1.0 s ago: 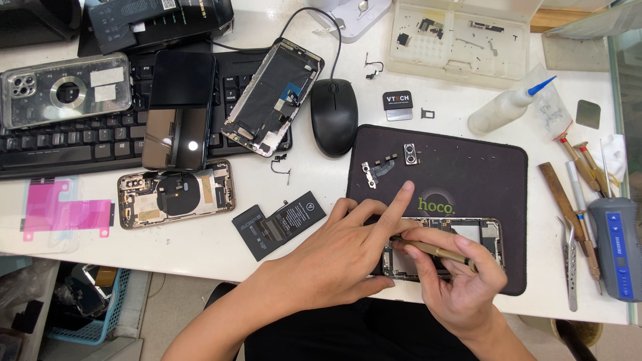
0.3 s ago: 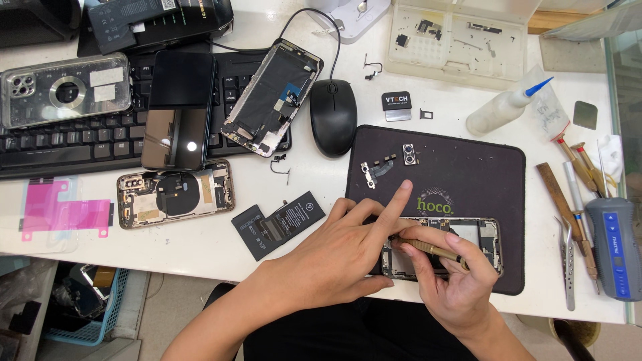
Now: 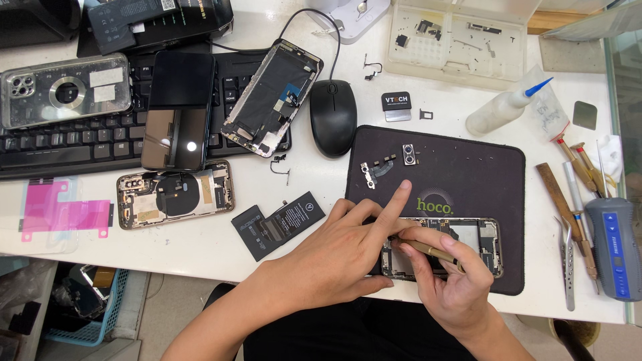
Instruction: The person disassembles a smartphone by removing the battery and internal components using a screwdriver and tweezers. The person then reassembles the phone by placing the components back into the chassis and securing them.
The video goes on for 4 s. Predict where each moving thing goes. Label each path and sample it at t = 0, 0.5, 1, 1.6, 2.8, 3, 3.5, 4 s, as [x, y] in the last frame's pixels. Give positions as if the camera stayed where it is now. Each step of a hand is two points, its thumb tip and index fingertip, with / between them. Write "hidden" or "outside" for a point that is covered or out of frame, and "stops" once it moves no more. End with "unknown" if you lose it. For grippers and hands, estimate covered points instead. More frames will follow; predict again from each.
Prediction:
gold precision screwdriver: [429, 250] [433, 248] [430, 244] [430, 244] [546, 252] [587, 258] [557, 239] [550, 228]
left hand: [389, 291]/[402, 185] [389, 292]/[404, 185] [390, 291]/[402, 182] [388, 290]/[403, 183] [395, 291]/[415, 194] [400, 294]/[425, 203] [419, 295]/[442, 243] [425, 295]/[433, 247]
right hand: [407, 248]/[445, 233] [411, 246]/[445, 229] [409, 244]/[443, 226] [409, 244]/[443, 228] [513, 245]/[589, 217] [551, 252]/[627, 227] [531, 254]/[584, 215] [528, 238]/[545, 202]

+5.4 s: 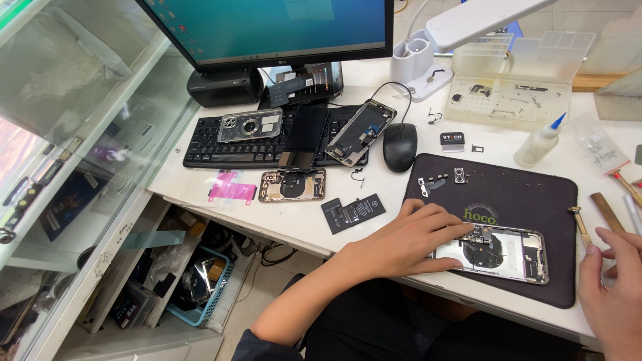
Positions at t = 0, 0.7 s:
left hand: [459, 270]/[473, 228] [361, 225]/[359, 197]
right hand: [595, 252]/[602, 240] [606, 249]/[613, 230]

